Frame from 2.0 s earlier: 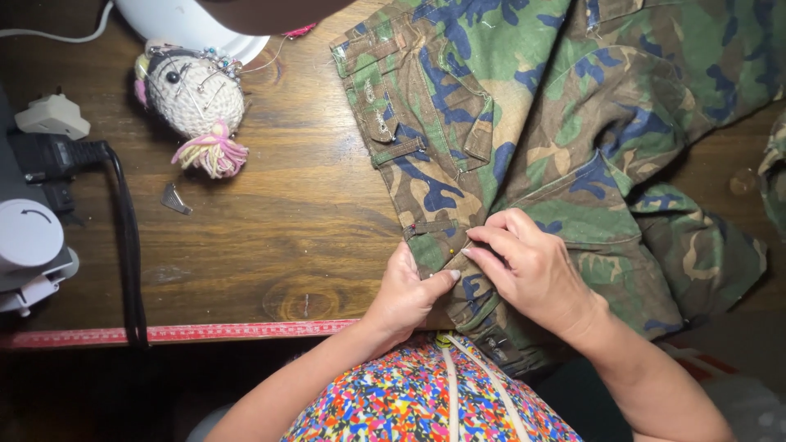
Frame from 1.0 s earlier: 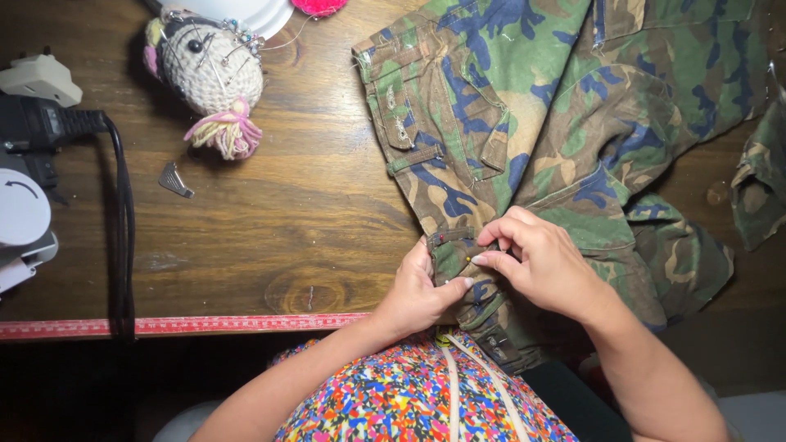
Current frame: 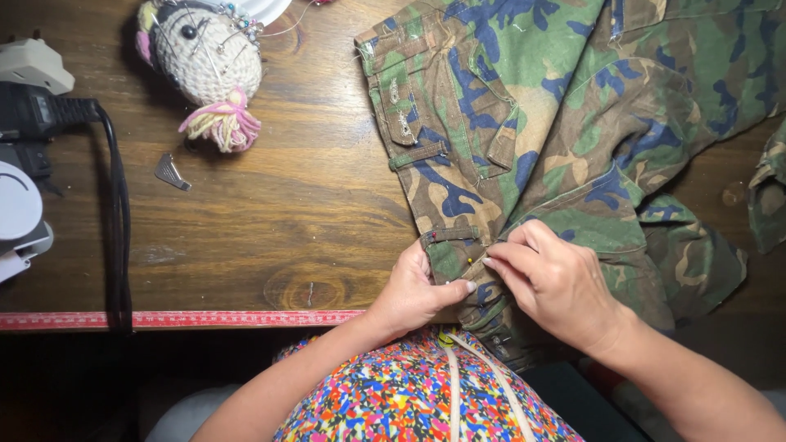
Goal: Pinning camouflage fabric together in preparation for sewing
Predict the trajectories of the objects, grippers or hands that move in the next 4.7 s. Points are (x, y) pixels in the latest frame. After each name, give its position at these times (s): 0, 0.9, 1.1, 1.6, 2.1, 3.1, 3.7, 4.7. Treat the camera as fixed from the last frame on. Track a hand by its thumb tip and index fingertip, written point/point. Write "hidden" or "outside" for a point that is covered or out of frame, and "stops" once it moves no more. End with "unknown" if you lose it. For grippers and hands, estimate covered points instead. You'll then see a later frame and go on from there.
left hand: (480, 285)/(473, 245) (475, 284)/(464, 240) (475, 284)/(464, 234) (475, 277)/(465, 229) (475, 278)/(472, 241) (470, 266)/(471, 240) (449, 279)/(455, 232) (510, 269)/(505, 248)
right hand: (491, 259)/(487, 254) (486, 259)/(493, 250) (492, 256)/(494, 241) (495, 241)/(502, 232) (500, 262)/(503, 250) (493, 273)/(498, 254) (502, 264)/(512, 258) (506, 261)/(511, 257)

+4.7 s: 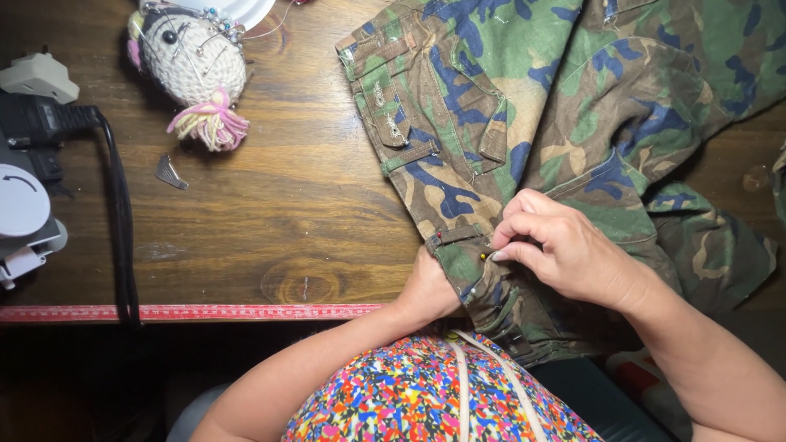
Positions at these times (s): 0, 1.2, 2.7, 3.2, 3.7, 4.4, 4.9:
camouflage pants: (558, 157) (555, 156) (559, 157) (567, 167) (571, 175) (571, 162) (567, 164)
left hand: (501, 261)/(497, 240) (494, 254)/(489, 238) (495, 266)/(497, 260) (498, 278)/(493, 291) (494, 288)/(495, 280) (491, 272)/(492, 263) (489, 263)/(487, 252)
right hand: (495, 253)/(501, 248) (497, 255)/(499, 239) (493, 262)/(499, 256) (468, 312)/(491, 293) (472, 322)/(470, 310) (499, 302)/(495, 295) (503, 260)/(502, 250)

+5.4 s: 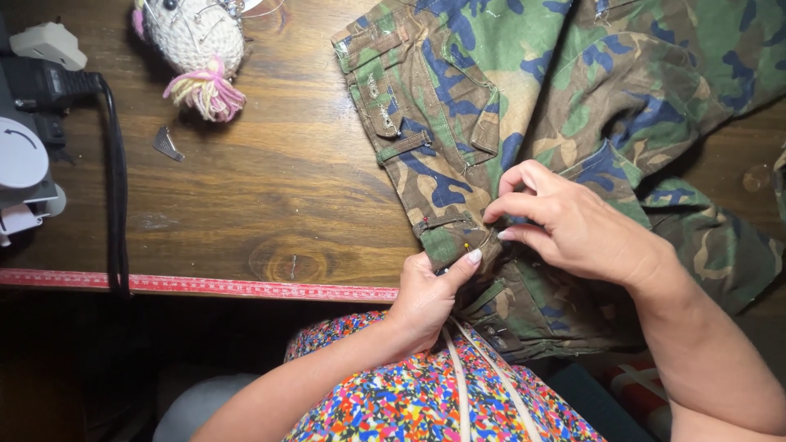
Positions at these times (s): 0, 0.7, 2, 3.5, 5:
camouflage pants: (553, 145) (554, 145) (563, 137) (561, 130) (547, 140)
left hand: (478, 256)/(482, 239) (490, 256)/(489, 240) (504, 240)/(499, 235) (498, 242)/(493, 239) (437, 224)/(413, 192)
right hand: (504, 233)/(488, 219) (498, 218)/(492, 212) (504, 214)/(511, 206) (473, 224)/(474, 225) (463, 238)/(463, 224)

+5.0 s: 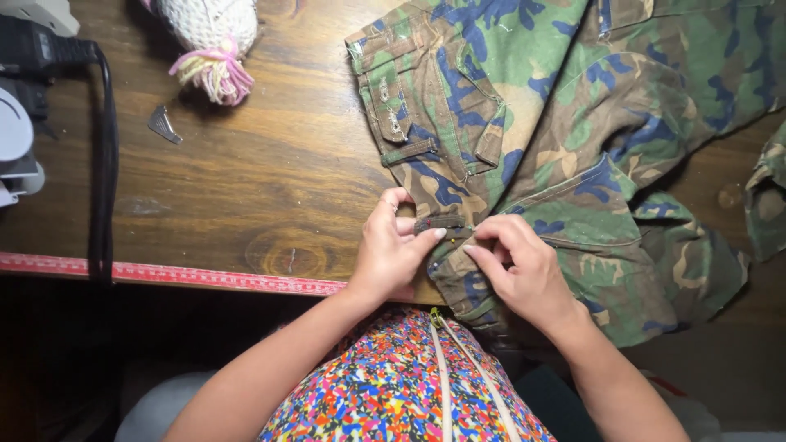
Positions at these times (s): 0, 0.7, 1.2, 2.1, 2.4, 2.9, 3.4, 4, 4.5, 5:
camouflage pants: (553, 157) (551, 154) (551, 154) (556, 153) (555, 156) (555, 170) (565, 186) (559, 197) stops
left hand: (444, 232)/(419, 200) (456, 231)/(458, 209) (462, 248)/(460, 223) (456, 231)/(458, 215) (450, 234)/(452, 221) (425, 244)/(422, 222) (421, 238)/(408, 232) (436, 240)/(411, 235) (435, 241)/(423, 229) (438, 245)/(426, 235)
right hand: (470, 248)/(470, 234) (472, 246)/(472, 226) (470, 241)/(470, 229) (485, 247)/(486, 219) (443, 281)/(466, 250) (449, 285)/(455, 271) (475, 297)/(473, 277) (482, 243)/(490, 242) (474, 242)/(482, 243) (475, 242)/(483, 254)

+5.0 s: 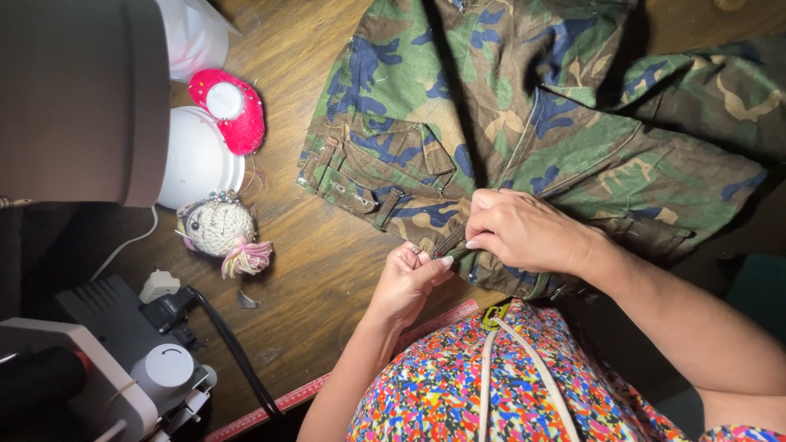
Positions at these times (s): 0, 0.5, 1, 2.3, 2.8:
camouflage pants: (518, 147) (515, 148) (509, 147) (471, 118) (453, 100)
left hand: (451, 258)/(436, 257) (447, 258)/(442, 253) (450, 253)/(439, 253) (453, 222)/(439, 231) (439, 232)/(426, 234)
right hand: (468, 241)/(484, 244) (466, 241)/(475, 240) (472, 240)/(469, 223) (450, 226)/(445, 220) (263, 194)/(261, 183)

